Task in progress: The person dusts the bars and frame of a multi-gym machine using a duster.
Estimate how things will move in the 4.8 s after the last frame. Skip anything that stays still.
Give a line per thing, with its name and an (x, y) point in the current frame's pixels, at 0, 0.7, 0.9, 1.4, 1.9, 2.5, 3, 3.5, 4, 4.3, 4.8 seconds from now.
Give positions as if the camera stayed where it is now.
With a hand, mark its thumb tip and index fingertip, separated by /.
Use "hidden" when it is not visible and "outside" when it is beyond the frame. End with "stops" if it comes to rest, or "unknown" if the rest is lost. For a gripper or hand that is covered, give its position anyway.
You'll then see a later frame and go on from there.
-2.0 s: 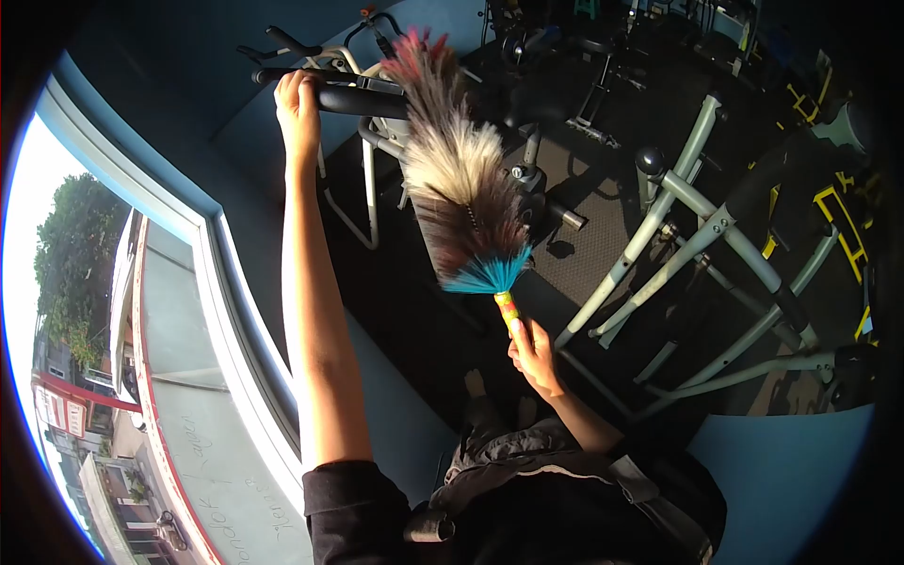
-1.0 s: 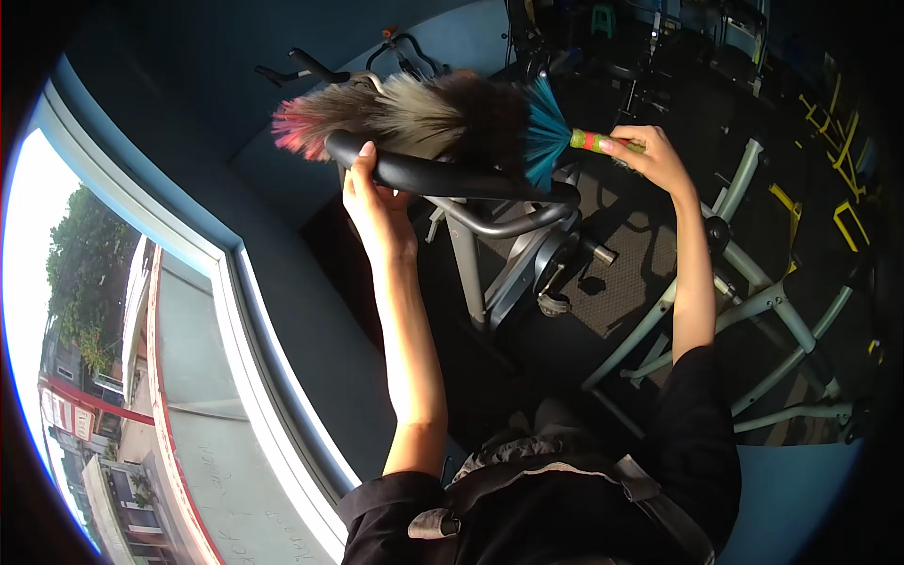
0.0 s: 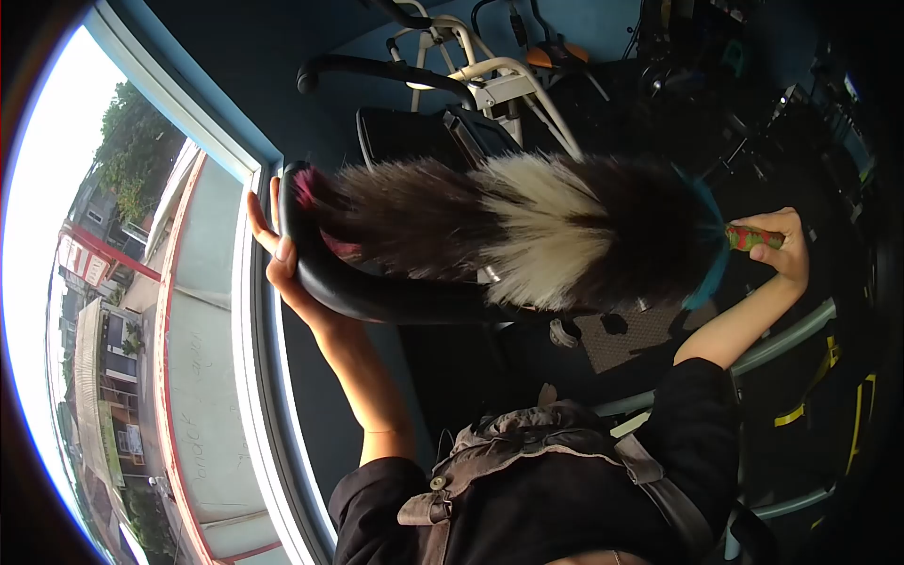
multicolored feather duster: (572, 233) (690, 281) (568, 228) (642, 273) (566, 232) (593, 266) (590, 262) (580, 253) (617, 104) (590, 166) (602, 209)
left hand: (262, 241)/(265, 188) (278, 235)/(278, 173) (273, 240)/(280, 176) (282, 238)/(287, 174) (331, 251)/(316, 208) (439, 249)/(465, 246) (453, 248)/(475, 245) (425, 272)/(465, 252) (332, 177)/(369, 156) (370, 149)/(399, 134) (369, 151)/(396, 143)
right hand: (754, 254)/(737, 223) (856, 236)/(836, 209) (864, 208)/(838, 147) (808, 240)/(791, 219) (689, 211)/(678, 200) (709, 235)/(697, 227) (706, 240)/(694, 230) (692, 241)/(681, 227) (750, 218)/(741, 185) (722, 238)/(710, 210) (753, 280)/(747, 248)

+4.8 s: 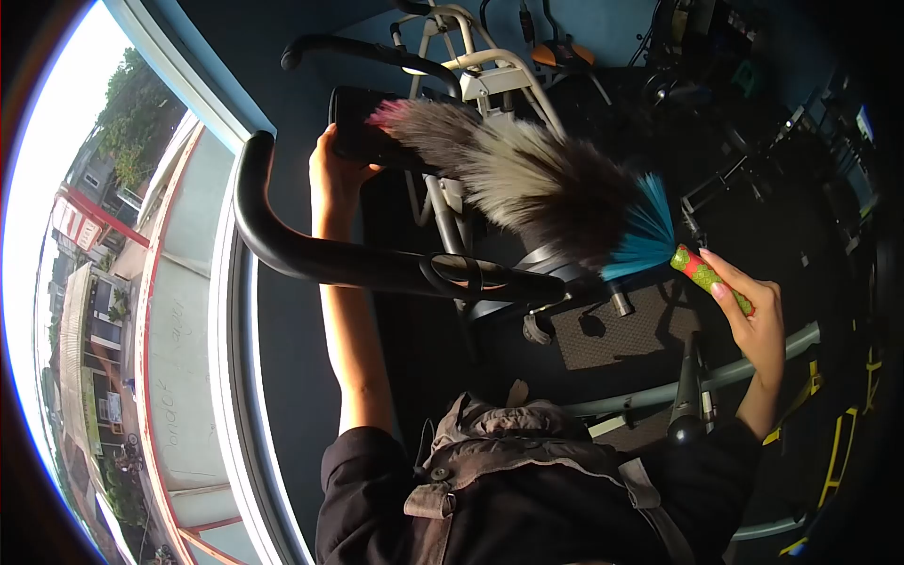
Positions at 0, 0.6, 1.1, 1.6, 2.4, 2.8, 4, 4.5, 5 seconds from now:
multicolored feather duster: (551, 194) (496, 173) (500, 126) (508, 137) (562, 174) (559, 225) (568, 192) (512, 153) (481, 84)
left hand: (329, 127)/(357, 120) (328, 130)/(357, 124) (326, 132)/(353, 123) (322, 139)/(336, 132) (333, 125)/(351, 119) (332, 129)/(354, 120) (328, 131)/(348, 124) stops
right hand: (716, 283)/(710, 248) (689, 272)/(677, 233) (687, 235)/(673, 193) (721, 234)/(705, 192) (676, 282)/(667, 264) (671, 302)/(662, 286) (656, 278)/(648, 263) (663, 214)/(653, 186) (655, 153)/(642, 118)

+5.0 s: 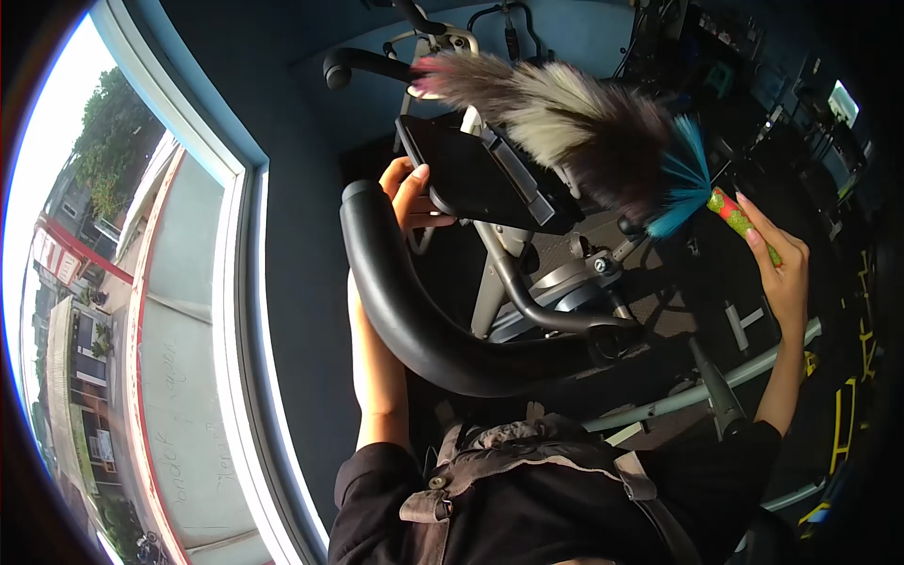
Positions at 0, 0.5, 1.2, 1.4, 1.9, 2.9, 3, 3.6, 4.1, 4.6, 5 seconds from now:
multicolored feather duster: (593, 137) (497, 60) hidden (737, 351) (275, 294) (374, 232) (422, 192) (384, 186) (401, 179) (422, 138) (430, 173)
left hand: (421, 164)/(432, 164) (317, 61)/(331, 72) (334, 68)/(345, 44) (330, 66)/(348, 48) (334, 63)/(373, 53) (352, 65)/(396, 72) (355, 66)/(398, 73) (354, 65)/(393, 71) (351, 65)/(397, 69) (351, 64)/(394, 71) (384, 114)/(373, 107)
right hand: (754, 229)/(745, 197) (655, 163)/(650, 135) (810, 463)/(844, 431) (559, 511)/(648, 531) (300, 317)/(347, 330) (361, 183)/(373, 185) (377, 166)/(386, 168) (360, 157)/(369, 160) (361, 155)/(368, 159) (377, 130)/(384, 134) (376, 164)/(386, 175)

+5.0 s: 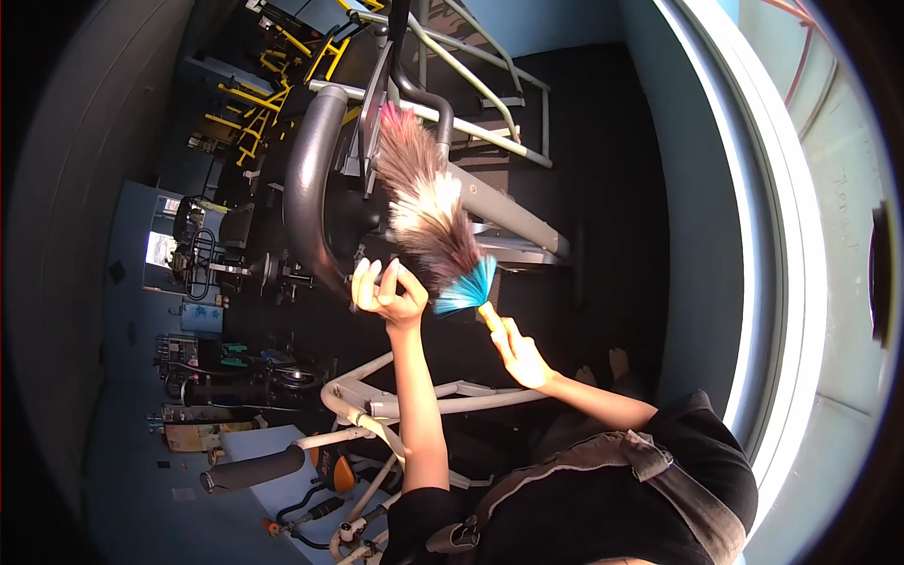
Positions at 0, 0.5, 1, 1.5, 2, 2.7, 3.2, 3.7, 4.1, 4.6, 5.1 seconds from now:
multicolored feather duster: (434, 226) (512, 187) (471, 244) (511, 191) (494, 232) (491, 213) (467, 104) (453, 120) (450, 117) (439, 90) (418, 50)
left hand: (395, 262)/(390, 262) (408, 237)/(407, 251) stops
right hand: (496, 337)/(494, 309) (605, 303)/(603, 259) (567, 350)/(561, 308) (600, 310)/(603, 272) (604, 323)/(601, 292) (561, 321)/(562, 294) (559, 150)/(551, 128) (536, 105)/(516, 94) (529, 83)/(515, 76) (513, 64)/(501, 55) (515, 72)/(504, 52)

